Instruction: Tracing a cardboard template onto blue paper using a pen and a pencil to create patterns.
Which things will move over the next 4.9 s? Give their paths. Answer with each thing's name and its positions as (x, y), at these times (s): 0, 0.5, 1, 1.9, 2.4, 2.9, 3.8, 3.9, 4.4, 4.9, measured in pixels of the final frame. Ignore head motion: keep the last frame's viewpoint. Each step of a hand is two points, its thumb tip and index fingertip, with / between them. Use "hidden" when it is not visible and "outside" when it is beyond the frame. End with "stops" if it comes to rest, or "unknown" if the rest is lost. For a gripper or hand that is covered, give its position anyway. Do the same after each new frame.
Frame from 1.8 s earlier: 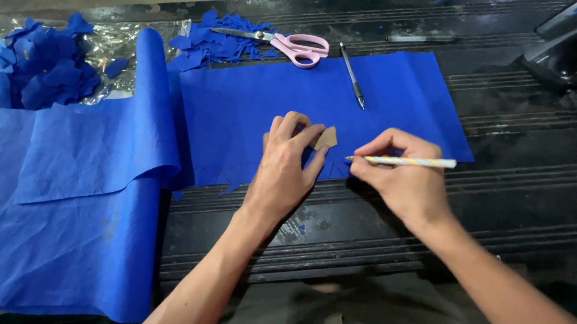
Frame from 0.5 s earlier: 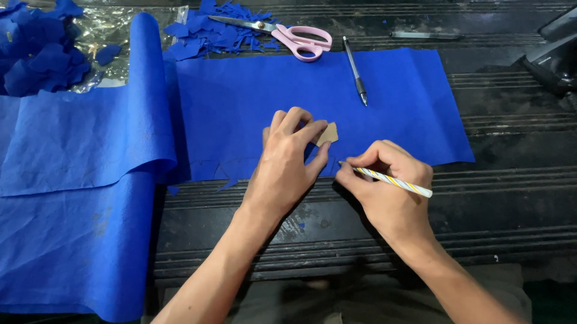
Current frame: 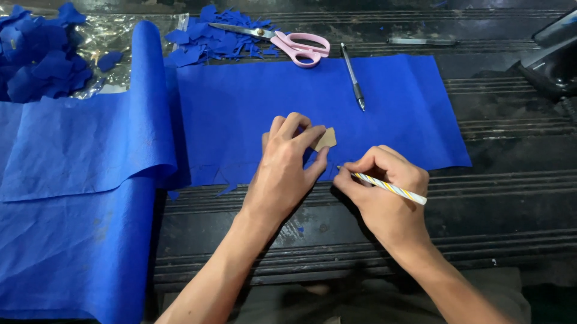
yellow and white striped pen: (382, 184) (381, 185) (396, 179) (392, 180) (391, 180) (391, 180) (407, 146) stops
right hand: (344, 165)/(353, 179) (343, 166)/(352, 180) (355, 160)/(363, 168) (355, 159)/(362, 172) (355, 158)/(362, 172) (350, 162)/(357, 171) (357, 161)/(369, 149) (357, 161)/(368, 149) (357, 159)/(370, 151) (357, 163)/(372, 153)

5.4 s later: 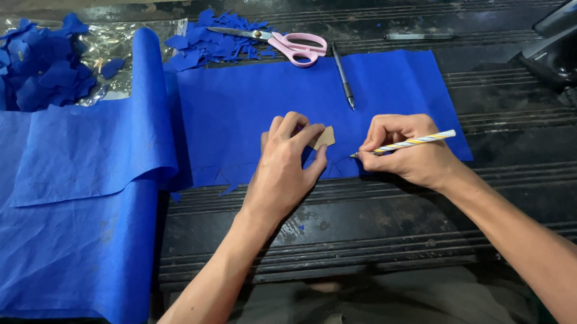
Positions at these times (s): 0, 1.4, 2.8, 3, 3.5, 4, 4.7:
yellow and white striped pen: (403, 144) (407, 155) (430, 166) (432, 168) (426, 175) (428, 175) (431, 147)
right hand: (354, 161)/(368, 151) (358, 159)/(370, 154) (383, 149)/(391, 155) (379, 162)/(390, 164) (375, 170)/(387, 175) (376, 175)/(392, 180) (377, 163)/(385, 155)

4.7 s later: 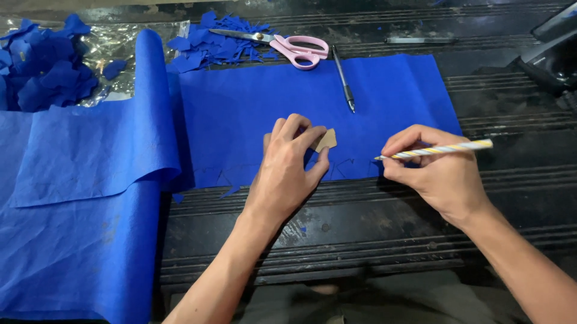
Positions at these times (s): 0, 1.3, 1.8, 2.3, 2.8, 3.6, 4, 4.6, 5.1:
yellow and white striped pen: (434, 150) (427, 166) (427, 167) (428, 171) (434, 169) (427, 174) (427, 173) (428, 177) (443, 156)
small brown cardboard template: (325, 140) (337, 157) (339, 164) (339, 164) (338, 164) (338, 164) (338, 163) (338, 164) (328, 166)
left hand: (327, 149)/(328, 134) (337, 164)/(338, 149) (345, 173)/(344, 154) (345, 171)/(344, 153) (344, 172)/(344, 153) (345, 171)/(344, 154) (344, 172)/(345, 154) (344, 172)/(344, 156) (338, 170)/(340, 160)
right hand: (380, 165)/(388, 157) (371, 164)/(389, 162) (371, 166)/(389, 166) (369, 174)/(392, 172) (376, 163)/(396, 165) (370, 177)/(391, 176) (370, 169)/(390, 171) (366, 186)/(389, 181) (406, 145)/(395, 138)

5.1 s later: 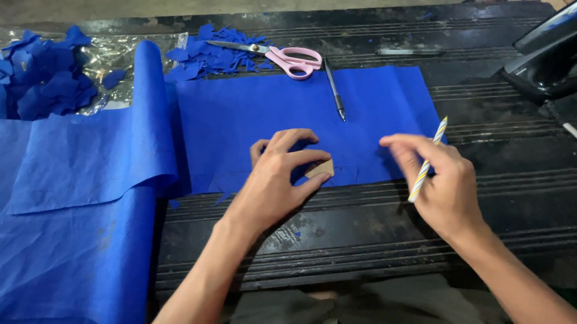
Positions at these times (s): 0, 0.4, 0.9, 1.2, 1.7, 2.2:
yellow and white striped pen: (428, 159) (400, 173) (401, 165) (405, 167) (409, 165) (404, 166)
small brown cardboard template: (321, 169) (291, 172) (300, 169) (339, 170) (342, 165) (336, 160)
left hand: (330, 174)/(332, 164) (299, 177)/(303, 166) (310, 173)/(311, 159) (349, 170)/(350, 161) (350, 168)/(350, 163) (344, 163)/(344, 158)
right hand: (394, 149)/(384, 143) (360, 181)/(356, 164) (362, 181)/(357, 155) (367, 178)/(365, 157) (372, 169)/(367, 155) (368, 171)/(362, 155)

